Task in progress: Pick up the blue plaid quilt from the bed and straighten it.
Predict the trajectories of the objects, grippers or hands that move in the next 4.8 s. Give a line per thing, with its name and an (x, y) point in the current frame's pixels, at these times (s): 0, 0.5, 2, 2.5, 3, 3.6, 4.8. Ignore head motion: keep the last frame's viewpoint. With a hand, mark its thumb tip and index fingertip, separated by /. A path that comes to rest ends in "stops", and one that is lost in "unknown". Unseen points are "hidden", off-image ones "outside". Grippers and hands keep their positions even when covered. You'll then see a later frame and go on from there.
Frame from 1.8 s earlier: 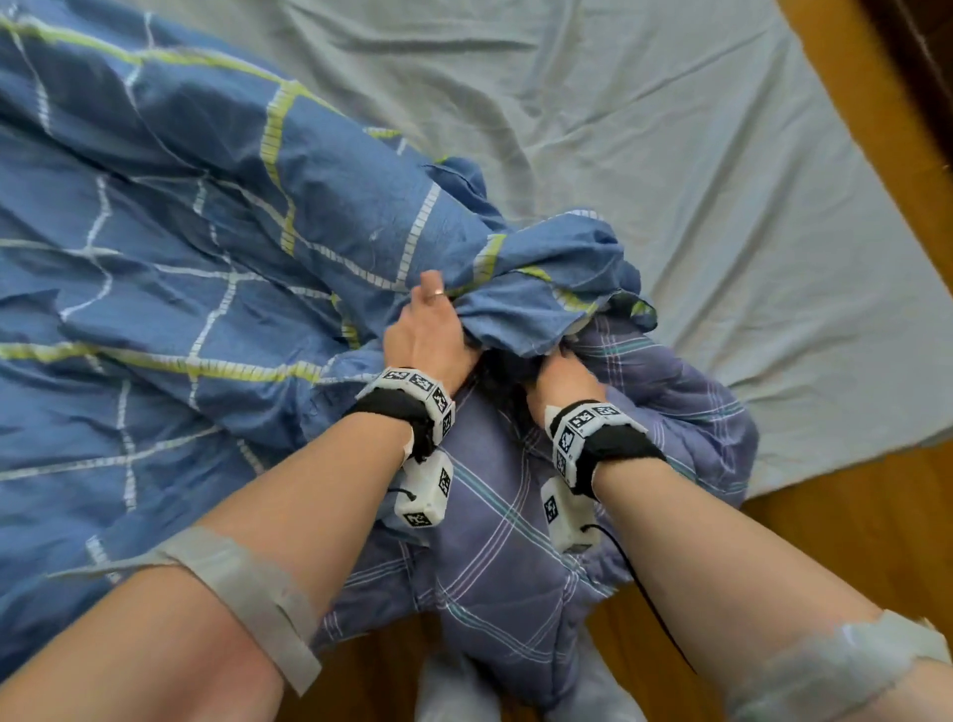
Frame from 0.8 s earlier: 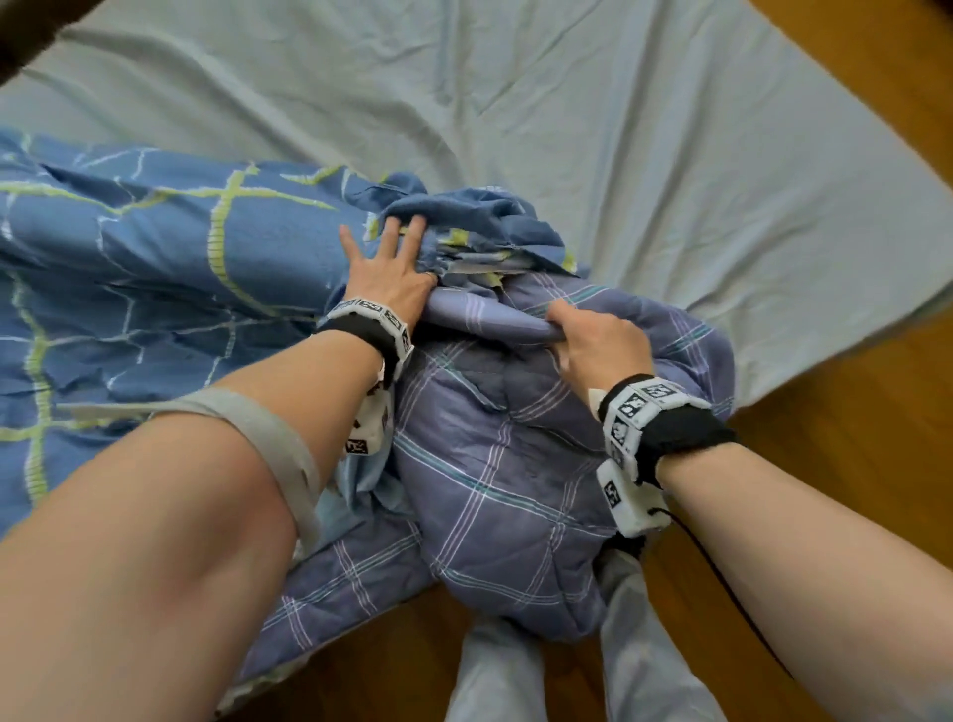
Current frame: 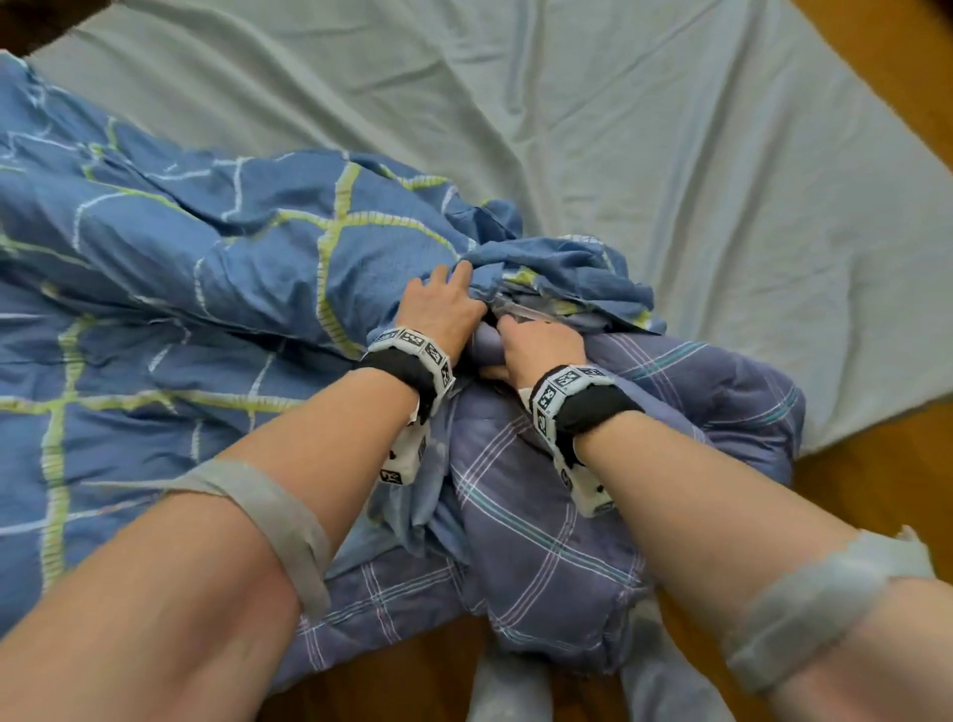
blue plaid quilt cover: (223, 283) (235, 273) (194, 299) (153, 363) (148, 321) (139, 345) (133, 429)
purple plaid quilt: (558, 491) (604, 484) (526, 513) (513, 474) (472, 518) (527, 485) (479, 511)
left hand: (473, 312)/(470, 305) (425, 307)/(437, 289) (390, 310)/(418, 244) (397, 396)/(337, 367) (292, 319)/(274, 279) (427, 365)/(364, 252) (398, 511)/(341, 459)
right hand: (489, 363)/(506, 335) (575, 370)/(599, 359) (557, 377)/(574, 370) (445, 405)/(459, 360) (460, 368)/(471, 347) (552, 346)/(571, 293) (435, 547)/(450, 488)

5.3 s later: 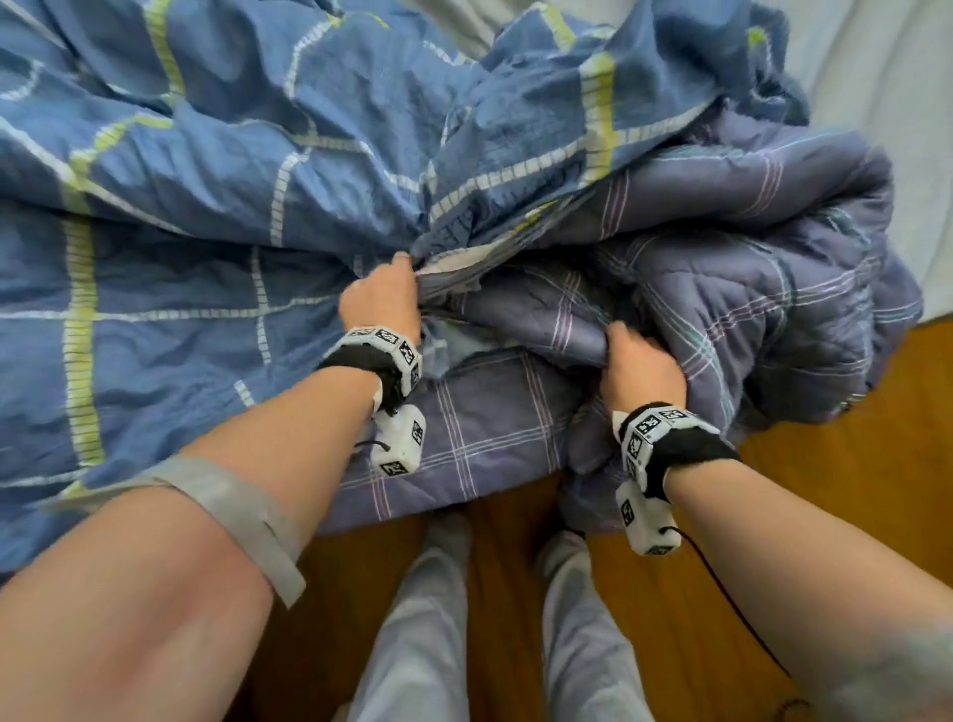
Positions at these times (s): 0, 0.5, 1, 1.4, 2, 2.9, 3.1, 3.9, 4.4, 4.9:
blue plaid quilt cover: (268, 179) (198, 137) (238, 200) (162, 162) (138, 243) (108, 213) (90, 216) (94, 219) (98, 317) (102, 408)
purple plaid quilt: (670, 305) (673, 299) (672, 300) (571, 302) (528, 330) (441, 324) (441, 324) (441, 324) (441, 324) (313, 456)
left hand: (394, 289)/(398, 271) (405, 261)/(394, 160) (413, 330)/(397, 291) (304, 320)/(308, 277) (345, 363)/(267, 340) (299, 360)/(291, 320) (309, 355)/(287, 315) (236, 388)/(217, 356) (201, 554)/(166, 578) (186, 535)/(92, 532)
right hand: (622, 360)/(614, 345) (739, 283)/(731, 254) (545, 355)/(560, 280) (540, 325)/(546, 286) (446, 361)/(456, 303) (302, 231)/(361, 281) (290, 172)/(310, 189) (324, 231)/(326, 229) (292, 541)/(299, 503) (249, 509)/(237, 486)

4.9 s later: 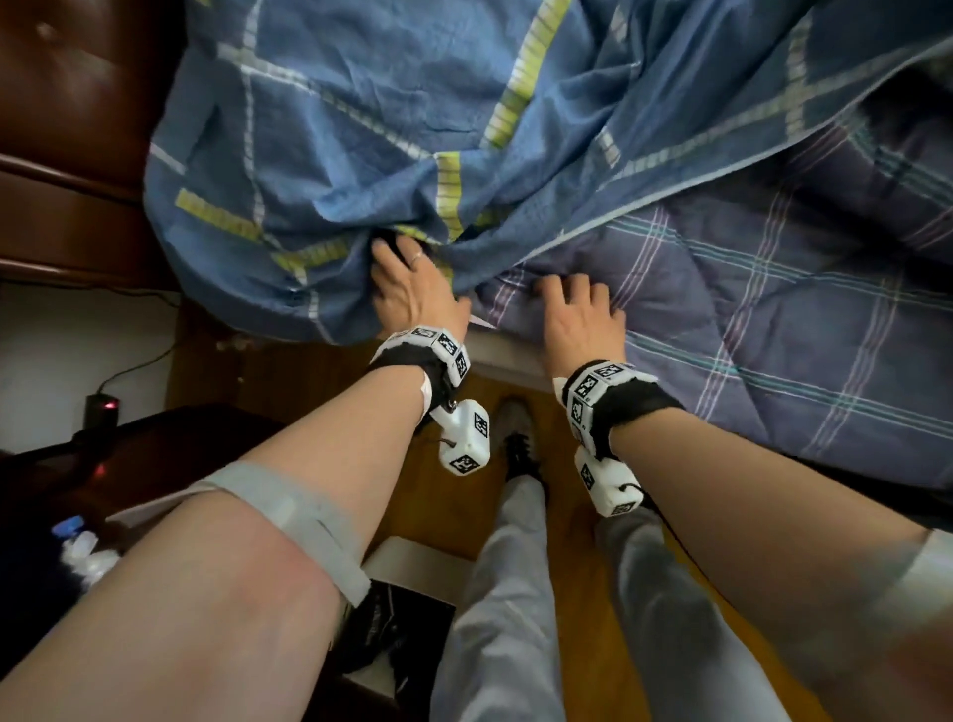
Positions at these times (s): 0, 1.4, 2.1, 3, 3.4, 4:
blue plaid quilt cover: (491, 104) (687, 9) (589, 17) (634, 3) (646, 25) outside
purple plaid quilt: (759, 298) outside (815, 305) (915, 333) outside outside
left hand: (466, 305)/(394, 243) (460, 212)/(434, 225) (463, 294)/(449, 224) (467, 284)/(441, 235) (453, 294)/(408, 279) (421, 287)/(402, 261)
right hand: (557, 316)/(551, 285) (617, 352)/(622, 268) (495, 297)/(500, 277) (574, 246)/(582, 233) (545, 287)/(552, 272) (815, 217)/(826, 192)

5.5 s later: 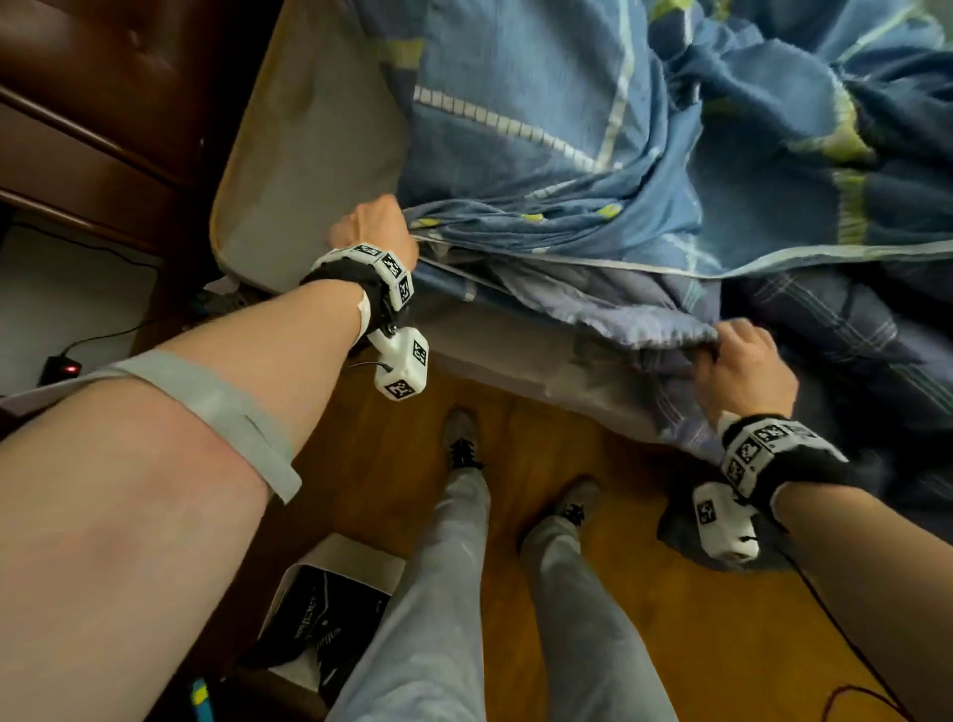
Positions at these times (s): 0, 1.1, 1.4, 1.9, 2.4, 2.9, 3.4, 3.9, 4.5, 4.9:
blue plaid quilt cover: (640, 127) (724, 136) (673, 116) (626, 75) (600, 106) (613, 99) (710, 98) (675, 88) (617, 92) (656, 60)
purple plaid quilt: (804, 350) (866, 388) (862, 378) (708, 343) (715, 339) (765, 358) (864, 399) (839, 392) (749, 372) (772, 376)
left hand: (395, 234)/(390, 221) (517, 230)/(535, 152) (558, 246)/(521, 183) (502, 165)/(509, 184) (505, 279)/(545, 170) (531, 273)/(561, 174) (579, 277)/(598, 169) (599, 224)/(615, 144) (568, 204)/(601, 187) (549, 118)/(577, 103)
right hand: (697, 347)/(707, 350) (813, 470)/(802, 460) (739, 404)/(757, 350) (533, 298)/(595, 244) (541, 305)/(615, 266) (598, 303)/(604, 297) (792, 486)/(797, 465) (603, 344)/(675, 296) (583, 288)/(607, 285) (605, 395)/(615, 374)

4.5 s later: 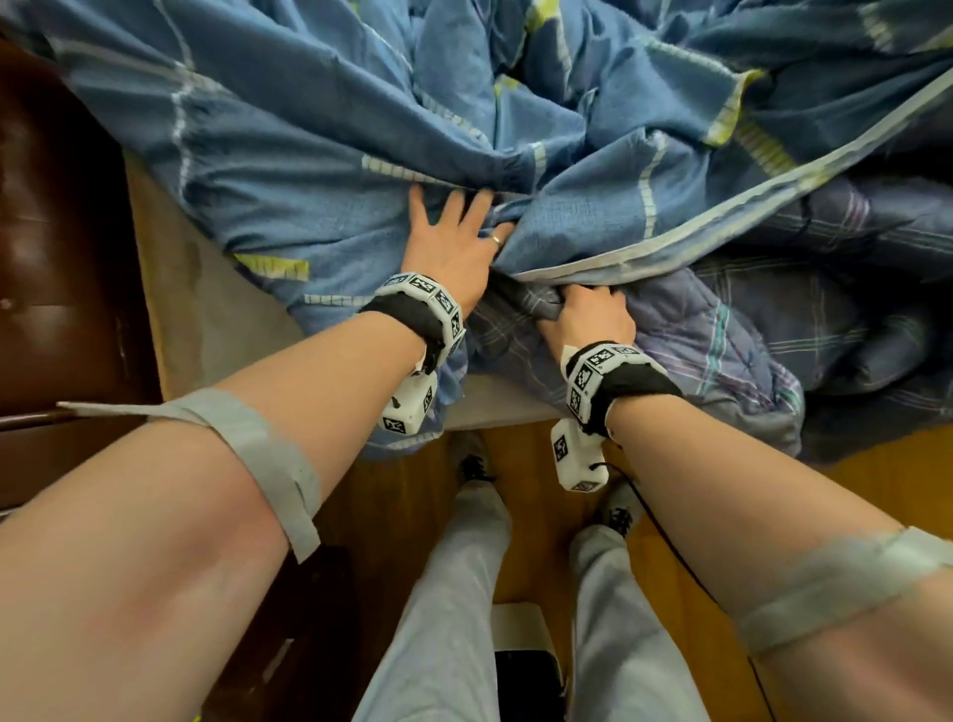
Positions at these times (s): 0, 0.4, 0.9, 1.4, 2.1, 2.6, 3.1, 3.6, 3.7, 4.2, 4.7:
blue plaid quilt cover: (476, 127) (499, 82) (679, 1) outside outside outside outside (615, 8) outside outside outside
purple plaid quilt: (744, 320) (768, 313) outside (915, 244) (797, 260) (889, 240) (887, 258) (820, 267) (829, 263) (793, 278) (800, 276)
left hand: (487, 251)/(510, 217) (426, 189)/(444, 156) (664, 236)/(663, 150) (647, 125)/(650, 90) (665, 166)/(634, 68) (608, 133)/(648, 29) (747, 187)/(746, 173) (609, 168)/(609, 101) (608, 139)/(601, 67) (601, 182)/(580, 155) outside
right hand: (543, 317)/(564, 300) (618, 408)/(617, 382) (718, 403)/(717, 375) (769, 243)/(785, 183) (740, 205)/(724, 195) (940, 217)/(922, 199) (777, 295)/(779, 238) (777, 235)/(753, 220) (815, 252)/(792, 232) (794, 370)/(756, 319) outside

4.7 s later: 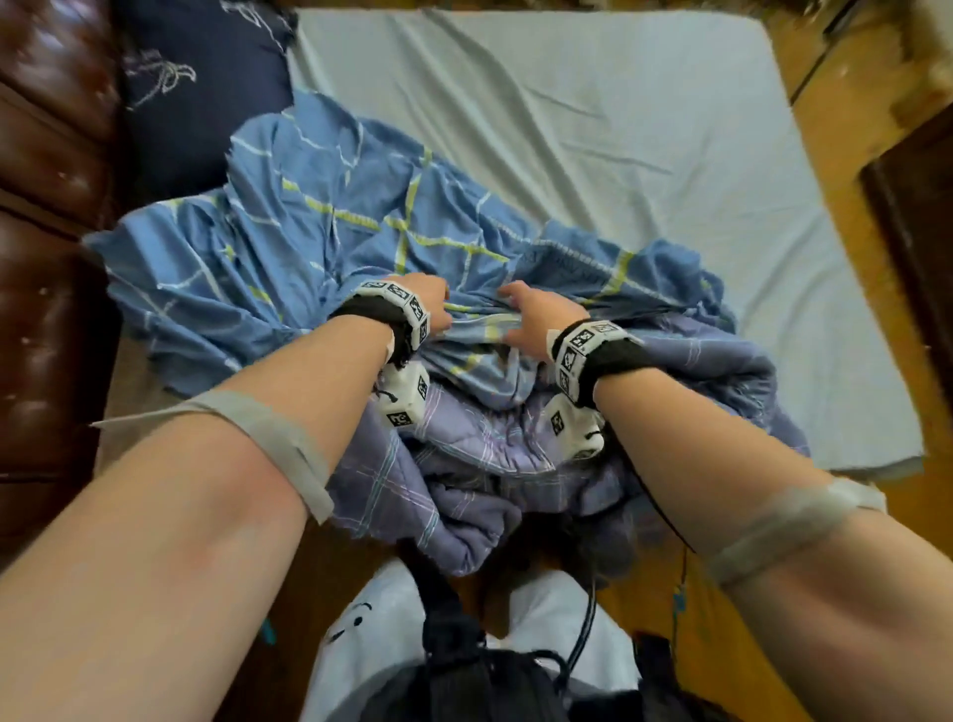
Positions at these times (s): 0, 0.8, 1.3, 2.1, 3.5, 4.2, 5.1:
blue plaid quilt cover: (372, 246) (434, 289) (569, 365) (791, 319) (627, 308) (596, 330) (639, 311)
purple plaid quilt: (551, 432) (551, 432) (551, 432) (551, 432) (504, 440) (471, 469) (504, 489)
left hand: (444, 314)/(442, 301) (595, 306)/(580, 277) (747, 411)/(716, 368) (900, 387)/(867, 368) (660, 437)/(645, 418) (629, 476)/(587, 458) (669, 561)/(649, 555)
right hand: (506, 333)/(501, 293) (733, 288)/(718, 233) (873, 429)/(844, 376) outside/(933, 328) (732, 425)/(742, 397) (693, 434)/(694, 426) (770, 322)/(755, 310)

